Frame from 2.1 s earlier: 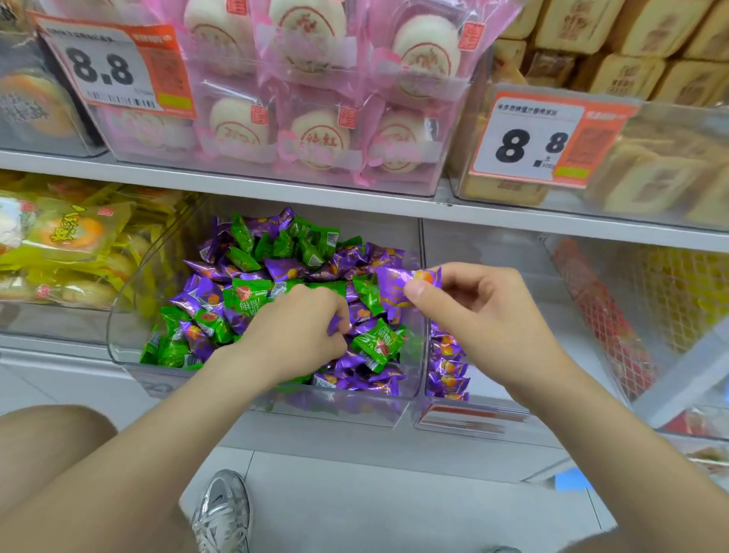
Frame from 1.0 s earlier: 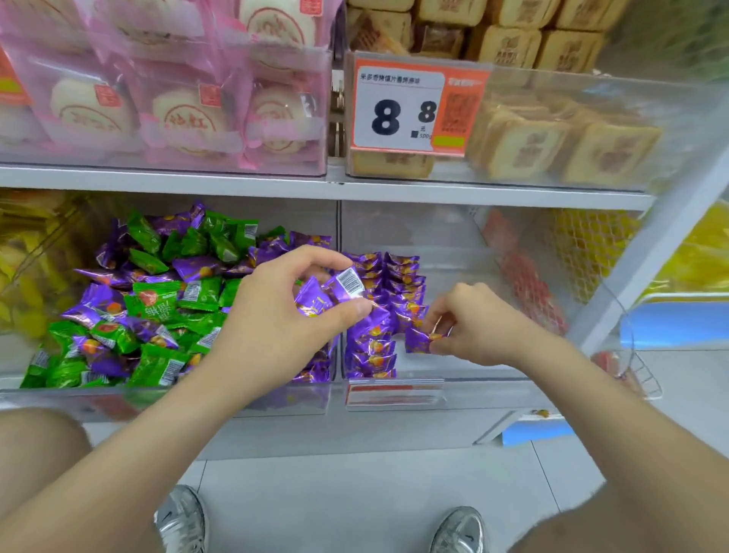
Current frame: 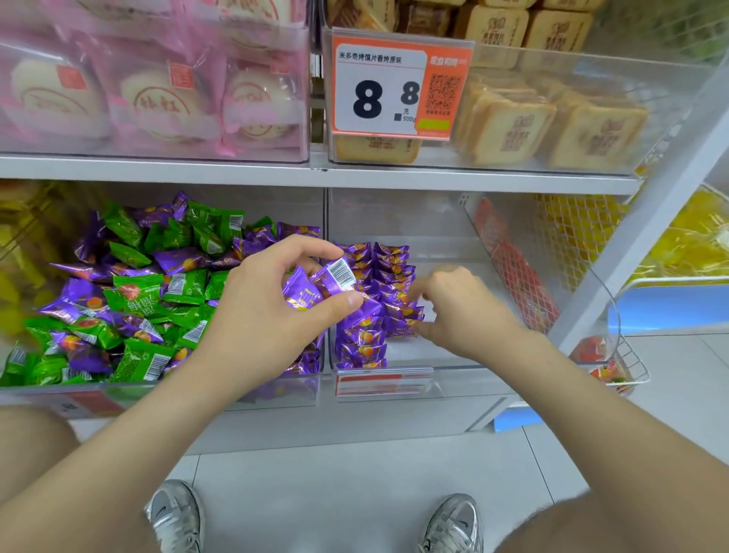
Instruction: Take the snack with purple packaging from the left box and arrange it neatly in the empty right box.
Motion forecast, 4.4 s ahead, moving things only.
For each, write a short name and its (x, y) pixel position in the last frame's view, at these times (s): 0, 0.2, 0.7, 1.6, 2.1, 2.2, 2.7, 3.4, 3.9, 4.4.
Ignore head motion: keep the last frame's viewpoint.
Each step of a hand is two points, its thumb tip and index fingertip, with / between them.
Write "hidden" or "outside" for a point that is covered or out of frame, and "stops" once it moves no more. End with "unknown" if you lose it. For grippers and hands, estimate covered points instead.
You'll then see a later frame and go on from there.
purple snack packet: (338, 277) (344, 273) (383, 302) (408, 338) (408, 342) (412, 349) stops
purple snack packet: (301, 291) (307, 290) (317, 301) (324, 289) (324, 287) (332, 282) (415, 310) (406, 349) (404, 353) hidden
left hand: (360, 297)/(340, 257) (370, 293)/(344, 253) (365, 302)/(364, 280) (376, 306)/(359, 271) (375, 303)/(355, 271) (375, 297)/(353, 271) (355, 294)/(362, 281) (351, 307)/(362, 294) (351, 309)/(364, 298) (225, 292)/(217, 300)
right hand: (415, 320)/(408, 301) (407, 304)/(383, 258) (395, 314)/(387, 294) (411, 336)/(415, 330) (408, 321)/(417, 319) (413, 285)/(406, 286) (427, 317)/(422, 303) (412, 360)/(414, 341) (411, 361)/(428, 340) (322, 326)/(295, 326)

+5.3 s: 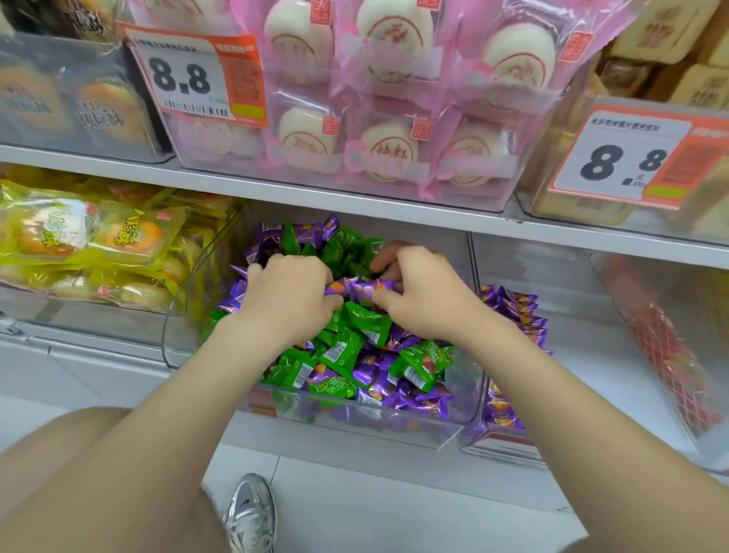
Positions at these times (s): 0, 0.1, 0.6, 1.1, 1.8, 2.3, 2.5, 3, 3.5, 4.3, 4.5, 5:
purple snack packet: (599, 428) (599, 428) (599, 428) (599, 428) (599, 428) (594, 437) (594, 439) (579, 427) (571, 423) (584, 422) stops
purple snack packet: (371, 290) (378, 288) (484, 330) (568, 399) hidden hidden hidden hidden hidden hidden hidden hidden
purple snack packet: (338, 288) (344, 283) (461, 296) (533, 340) (563, 360) (542, 362) (545, 365) (565, 340) (553, 326) (562, 341) (573, 359) (593, 415)
purple snack packet: hidden hidden hidden hidden (559, 392) (541, 392) (544, 395) (573, 376) (558, 362) (571, 376) (584, 394) (556, 367)
left hand: (341, 292)/(325, 294) (347, 288)/(327, 306) (460, 312)/(470, 319) (539, 355)/(523, 325) (575, 379)/(569, 345) (550, 378)/(549, 349) (554, 374)/(548, 346) (575, 361)/(558, 329) (554, 340)/(542, 319) (568, 359)/(557, 324) (583, 378)/(584, 343) (550, 357)/(543, 356)
right hand: (377, 291)/(376, 271) (384, 282)/(378, 265) (490, 346)/(489, 326) (573, 407)/(569, 391) (581, 421)/(599, 431) (573, 443)/(574, 426) (565, 444)/(580, 438) (571, 438)/(589, 419) (568, 439)/(590, 418) (584, 369)/(586, 364) (601, 343)/(576, 345) (616, 423)/(613, 404)

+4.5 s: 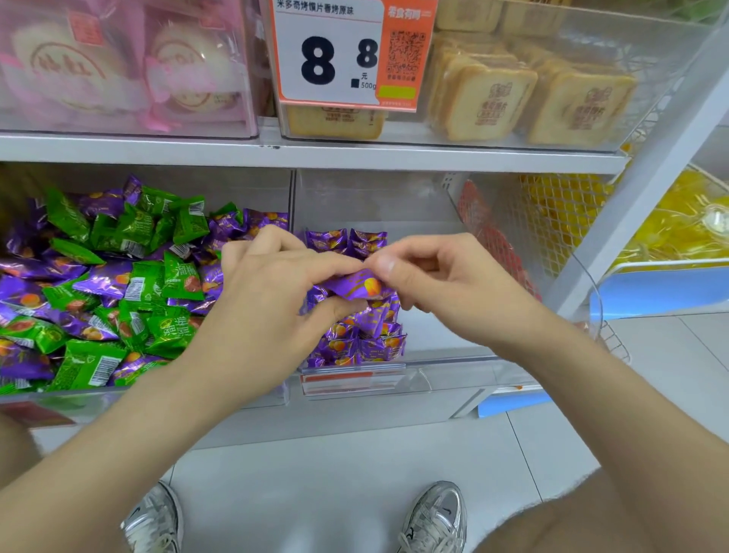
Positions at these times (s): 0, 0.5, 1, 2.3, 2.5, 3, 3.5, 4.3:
purple snack packet: (359, 285) (401, 334) (385, 356) (381, 356) (381, 356) (381, 356) hidden hidden
purple snack packet: (371, 317) (344, 298) (344, 297) (415, 373) (413, 373) (417, 374) (384, 352) (384, 352)
left hand: (368, 302)/(370, 267) (338, 288)/(334, 289) (341, 291)/(334, 291) (364, 322)/(364, 328) (364, 325)/(367, 330) (353, 323)/(365, 326) (307, 291)/(326, 264) (76, 284)/(31, 229)
right hand: (384, 264)/(372, 271) (421, 336)/(418, 320) (414, 356)/(409, 350) (412, 358)/(402, 361) (408, 362)/(407, 361) (395, 363)/(418, 357) (378, 334)/(373, 332) (135, 293)/(133, 263)

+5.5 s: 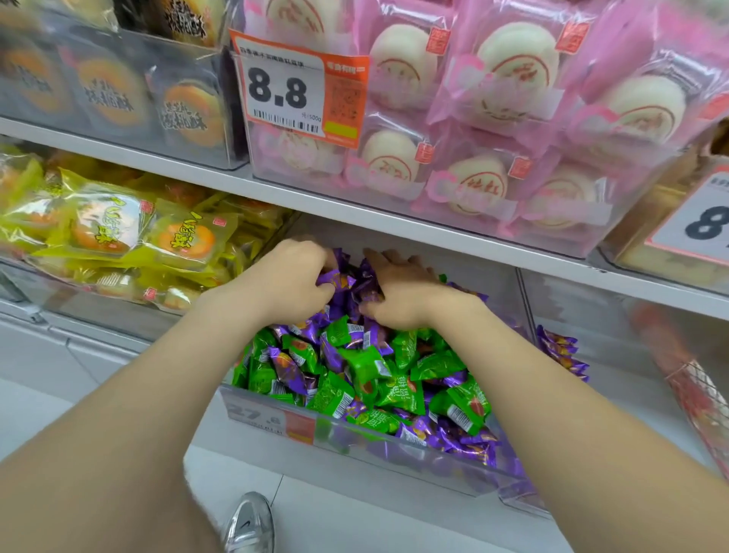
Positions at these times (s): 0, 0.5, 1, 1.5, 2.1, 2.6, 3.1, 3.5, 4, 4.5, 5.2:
purple snack packet: (369, 287) (387, 292) (460, 328) (558, 358) (689, 366) (686, 389) (598, 355) (595, 356) (601, 356) stops
purple snack packet: (330, 277) (352, 298) (445, 323) (574, 326) outside outside outside (727, 372) outside outside (644, 367)
purple snack packet: hidden hidden hidden (505, 351) (581, 383) (606, 363) (582, 316) (578, 318) (591, 334) (593, 339) (596, 351)
left hand: (333, 283)/(325, 279) (349, 305)/(354, 285) (415, 322)/(438, 315) (513, 308)/(496, 320) (625, 385)/(640, 366) (636, 352)/(645, 338) (623, 352)/(626, 345) (619, 358)/(620, 346) (638, 350)/(636, 351) (619, 339)/(653, 335) (592, 366)/(605, 306)
right hand: (360, 303)/(368, 249) (383, 308)/(390, 290) (436, 345)/(472, 340) (530, 384)/(536, 341) (658, 364)/(631, 388) (657, 390)/(660, 384) (598, 357)/(606, 356) (607, 362)/(604, 350) (640, 354)/(627, 340) (651, 368)/(650, 349) (602, 364)/(597, 355)

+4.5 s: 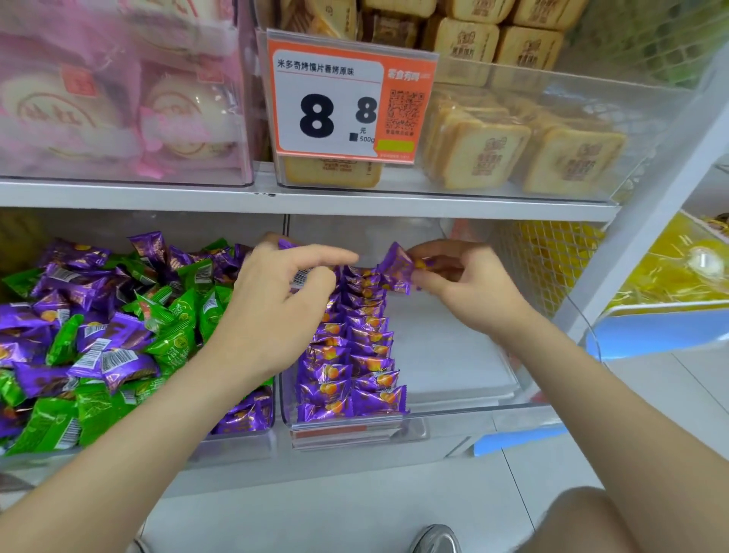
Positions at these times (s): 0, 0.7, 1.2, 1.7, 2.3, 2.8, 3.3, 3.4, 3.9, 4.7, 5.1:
purple snack packet: (399, 267) (400, 280) (397, 288) stops
purple snack packet: (295, 269) (331, 278) (344, 284) (404, 278) (403, 288) (391, 298) (391, 298) (391, 298) (391, 298) (391, 298) hidden
purple snack packet: hidden hidden hidden hidden hidden hidden hidden (74, 358) (96, 368) (178, 297) (253, 284)
purple snack packet: hidden hidden hidden hidden hidden hidden hidden hidden hidden (129, 304) (184, 287)
left hand: (326, 262)/(362, 248) (336, 294)/(335, 230) (356, 300)/(349, 246) (356, 289)/(357, 291) (342, 300)/(349, 295) (334, 295)/(348, 295) (106, 306)/(122, 314) (43, 306)/(87, 292) (17, 419)/(71, 362) (185, 310)/(185, 286) (210, 304)/(203, 275)
right hand: (413, 278)/(411, 260) (405, 284)/(401, 276) (419, 263)/(408, 258) (404, 287)/(403, 275) (415, 295)/(402, 286) (406, 279)/(395, 272) (182, 356)/(154, 344) (134, 359)/(105, 343) (82, 393)/(96, 327) (187, 324)/(151, 278) (267, 302)/(254, 262)

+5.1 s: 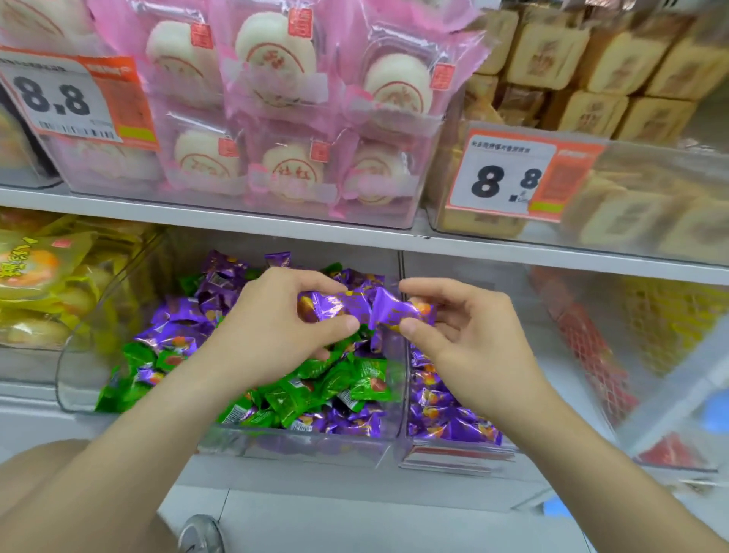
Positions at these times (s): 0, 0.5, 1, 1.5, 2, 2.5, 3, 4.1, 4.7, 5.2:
purple snack packet: (400, 310) (492, 322) (499, 345) (500, 344) hidden hidden hidden (505, 354) stops
purple snack packet: (339, 306) (436, 326) (460, 341) (466, 344) (501, 357) (510, 354) (503, 356) hidden (506, 363) hidden
purple snack packet: (310, 308) (407, 286) (454, 319) (449, 332) (471, 342) (463, 346) (472, 352) (510, 369) stops
left hand: (361, 322)/(352, 297) (449, 341)/(456, 310) (474, 357)/(474, 316) (472, 357)/(469, 332) (507, 382)/(503, 334) (472, 360)/(473, 341) (488, 375)/(487, 349) (458, 374)/(466, 373) (458, 372)/(466, 370) (282, 315)/(277, 336)
right hand: (404, 326)/(400, 291) (498, 336)/(485, 320) (509, 348)/(501, 336) (514, 347)/(507, 335) (512, 364)/(500, 346) (514, 360)/(505, 349) (518, 351)/(509, 339) (516, 367)/(514, 357) (523, 361)/(530, 349) (358, 367)/(330, 359)

